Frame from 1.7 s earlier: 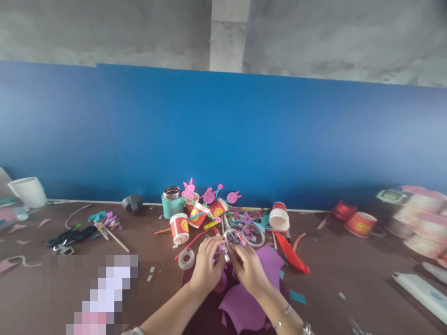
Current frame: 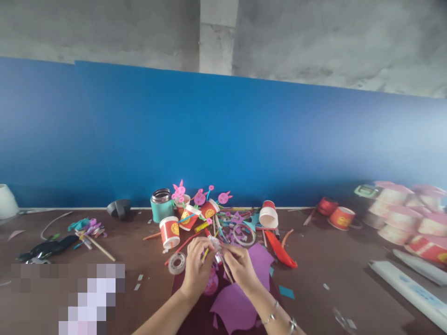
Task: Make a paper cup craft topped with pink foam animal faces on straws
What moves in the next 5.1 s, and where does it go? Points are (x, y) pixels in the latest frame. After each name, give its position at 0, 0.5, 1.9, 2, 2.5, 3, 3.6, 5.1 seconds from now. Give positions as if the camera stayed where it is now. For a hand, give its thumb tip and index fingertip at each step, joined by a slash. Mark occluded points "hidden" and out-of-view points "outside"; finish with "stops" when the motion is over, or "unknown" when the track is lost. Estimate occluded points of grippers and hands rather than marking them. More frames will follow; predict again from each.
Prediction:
round pink foam animal face: (211, 283) (211, 283) (214, 266) (214, 260) (216, 253) (215, 247) stops
thin white tape roll: (217, 245) (240, 237) (248, 236) stops
left hand: (212, 249)/(213, 254) (212, 245)/(213, 253) (200, 241)/(202, 236) (201, 241)/(202, 237) (208, 258)/(213, 243) (205, 251)/(207, 245) (213, 248)/(211, 253) (211, 247)/(213, 251)
right hand: (223, 247)/(217, 256) (240, 244)/(237, 232) (220, 267)/(213, 245) (223, 265)/(214, 243) (224, 263)/(218, 243) (222, 251)/(222, 242) (224, 245)/(228, 239) (227, 249)/(223, 253)

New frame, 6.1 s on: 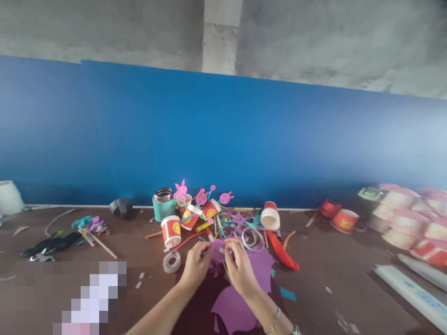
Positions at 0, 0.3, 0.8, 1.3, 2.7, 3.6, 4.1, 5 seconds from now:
red paper cup with orange and blue straws: (171, 232) (171, 232) (170, 226) (217, 246) (225, 254) (221, 261) (210, 256) (214, 259)
round pink foam animal face: (218, 248) (216, 279) stops
left hand: (212, 246)/(216, 249) (208, 242)/(210, 243) (175, 226)/(154, 217) (215, 254)/(211, 233) (215, 264)/(220, 245) (212, 233)/(218, 230) (217, 238)/(223, 235) (221, 238)/(224, 236)
right hand: (229, 249)/(225, 253) (232, 245)/(229, 250) (230, 245)/(229, 250) (241, 235)/(240, 241) (236, 236)/(235, 241) (236, 235)/(238, 238) (220, 232)/(225, 240) (225, 233)/(226, 241)

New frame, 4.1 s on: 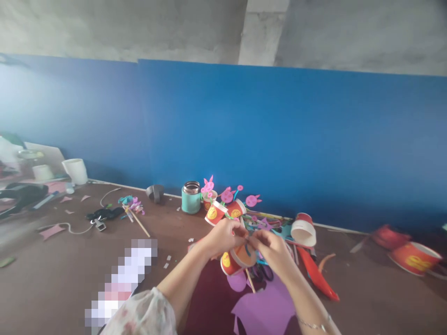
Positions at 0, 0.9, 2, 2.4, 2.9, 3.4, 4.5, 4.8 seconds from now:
red paper cup with orange and blue straws: (236, 259) (240, 263) (242, 268) (243, 268) (242, 285) (246, 285) (250, 253) (252, 253)
left hand: (243, 242)/(249, 240) (247, 243)/(250, 241) (252, 244)/(252, 245) (256, 241)/(252, 245) (252, 249)/(250, 247) (252, 249)/(253, 247) (250, 236)/(250, 242) (249, 236)/(250, 241)
right hand: (248, 236)/(252, 246) (252, 238)/(253, 247) (253, 239)/(254, 246) (256, 239)/(255, 245) (252, 249)/(258, 252) (258, 246)/(261, 250) (256, 235)/(254, 243) (257, 235)/(256, 243)

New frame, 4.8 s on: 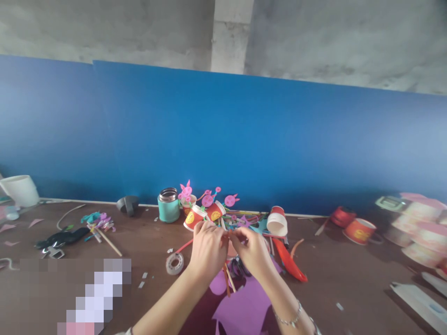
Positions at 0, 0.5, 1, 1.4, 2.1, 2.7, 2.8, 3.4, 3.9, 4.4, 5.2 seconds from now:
red paper cup with orange and blue straws: (228, 253) (207, 248) (207, 249) (206, 252) (212, 260) (218, 274) (218, 275) (218, 277) (220, 277) (221, 271) (222, 264)
round pink foam animal face: (218, 283) (218, 283) (218, 283) (223, 281) (235, 227) (230, 237) (230, 237) (228, 239) (228, 239) (225, 232) (218, 227)
left hand: (226, 236)/(227, 241) (212, 224)/(211, 221) (214, 224)/(214, 220) (216, 225)/(214, 226) (217, 240)/(219, 240) (223, 250)/(226, 245) (223, 250)/(227, 246) (224, 253)/(231, 246) (231, 245)/(232, 247) (231, 237)/(232, 233) (226, 230)/(225, 229)
right hand: (233, 235)/(233, 243) (248, 245)/(245, 245) (227, 283)/(219, 274) (235, 279)/(220, 266) (240, 224)/(247, 239) (233, 233)/(227, 231) (233, 233)/(227, 231) (232, 234)/(225, 231) (230, 234)/(225, 231) (228, 244)/(227, 246) (220, 254)/(221, 238)

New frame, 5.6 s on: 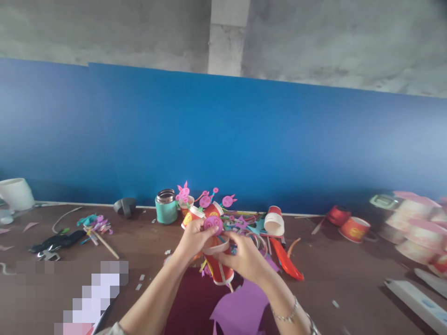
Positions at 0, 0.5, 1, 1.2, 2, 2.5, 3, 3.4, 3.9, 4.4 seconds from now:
red paper cup with orange and blue straws: (219, 262) (220, 260) (219, 262) (218, 259) (224, 234) (227, 241) (227, 241) (228, 241) (209, 250) hidden
round pink foam animal face: (213, 225) (211, 224) (214, 224) (216, 224) (240, 213) (243, 222) (243, 223) (242, 222) (214, 221) hidden
left hand: (221, 227)/(221, 230) (220, 225)/(218, 228) (220, 224)/(221, 228) (215, 218)/(217, 220) (229, 253)/(228, 232) (228, 265)/(233, 237) (229, 263)/(231, 236) (232, 263)/(234, 233) (217, 257)/(213, 242) unknown
right hand: (216, 254)/(216, 237) (220, 250)/(216, 234) (217, 252)/(214, 235) (217, 252)/(214, 233) (234, 223)/(227, 230) (230, 230)/(226, 231) (229, 232)/(224, 227) (227, 233)/(223, 234) (225, 235)/(219, 233) (213, 274)/(210, 270)

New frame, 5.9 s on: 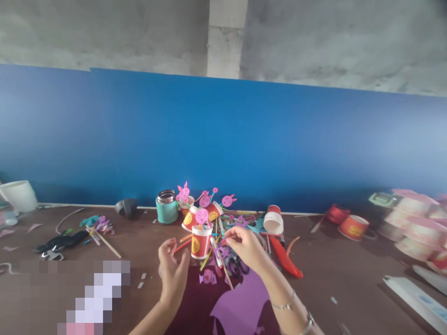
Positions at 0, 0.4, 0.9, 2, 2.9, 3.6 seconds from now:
thin white tape roll: (251, 241) (251, 241) (250, 242) (230, 244) (229, 245) (232, 252)
small pink foam cutout: (223, 242) (215, 244) (227, 253) (222, 249) stops
right hand: (228, 239)/(224, 238) (224, 249)/(214, 240) (254, 249)/(249, 245) (233, 255)/(227, 255) (233, 257)/(225, 255) (231, 250)/(227, 259)

